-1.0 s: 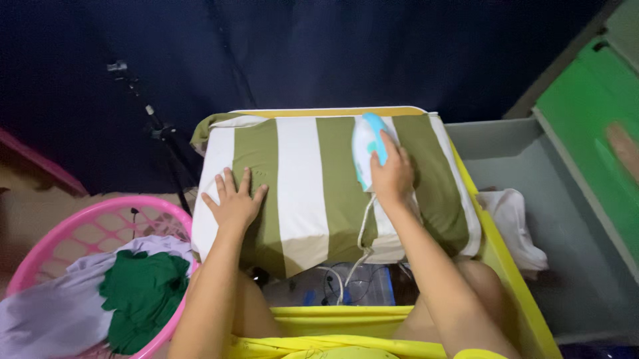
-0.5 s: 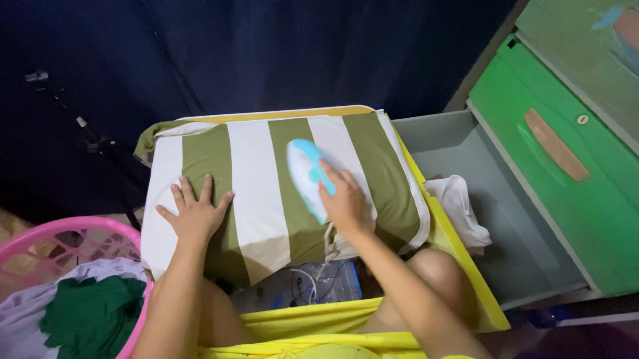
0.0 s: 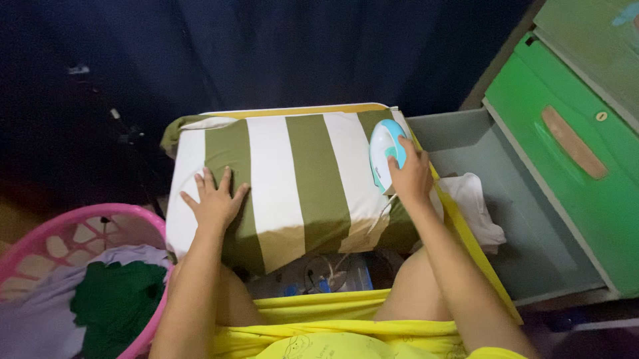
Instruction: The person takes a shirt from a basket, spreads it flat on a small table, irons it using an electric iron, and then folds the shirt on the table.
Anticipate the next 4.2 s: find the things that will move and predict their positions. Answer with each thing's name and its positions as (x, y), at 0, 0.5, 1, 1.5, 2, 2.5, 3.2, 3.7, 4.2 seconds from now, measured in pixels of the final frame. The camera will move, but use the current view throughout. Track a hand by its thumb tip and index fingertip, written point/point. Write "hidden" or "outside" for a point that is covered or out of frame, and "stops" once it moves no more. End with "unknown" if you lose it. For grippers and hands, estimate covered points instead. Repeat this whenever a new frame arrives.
white and blue electric iron: (388, 155) (373, 166) (314, 263) (316, 282) (307, 282) (328, 280) stops
left hand: (246, 187)/(226, 169) (215, 212)/(202, 196) (206, 213)/(197, 201) (207, 220)/(203, 211) (203, 209)/(200, 196) (201, 182)/(204, 161) (210, 161)/(209, 125) (200, 158)/(198, 148) (192, 108)/(185, 103)
right hand: (391, 159)/(402, 134) (382, 165)/(394, 136) (331, 262)/(316, 238) (331, 288)/(317, 274) (333, 286)/(319, 269) (400, 162)/(394, 153) (389, 135)/(374, 116) (398, 148)/(392, 134) (402, 101)/(401, 98)

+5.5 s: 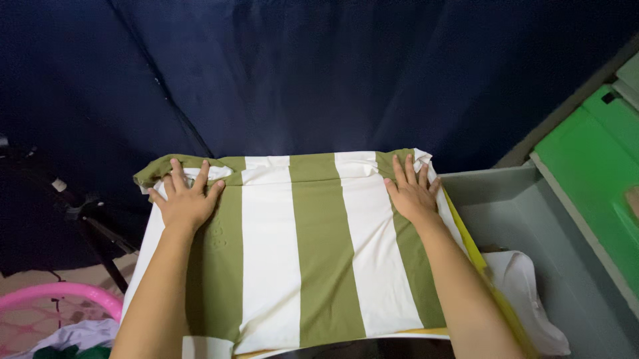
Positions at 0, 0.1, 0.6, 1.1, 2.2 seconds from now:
olive and white striped shirt: (298, 249) (296, 250) (284, 243) (296, 243) (299, 240)
left hand: (222, 183)/(205, 163) (222, 186)/(204, 165) (196, 257)/(165, 228) (199, 285)/(167, 259) (199, 287)/(169, 261)
right hand: (386, 179)/(395, 156) (388, 179)/(397, 155) (439, 231)/(446, 217) (475, 260)/(477, 256) (486, 257)/(490, 254)

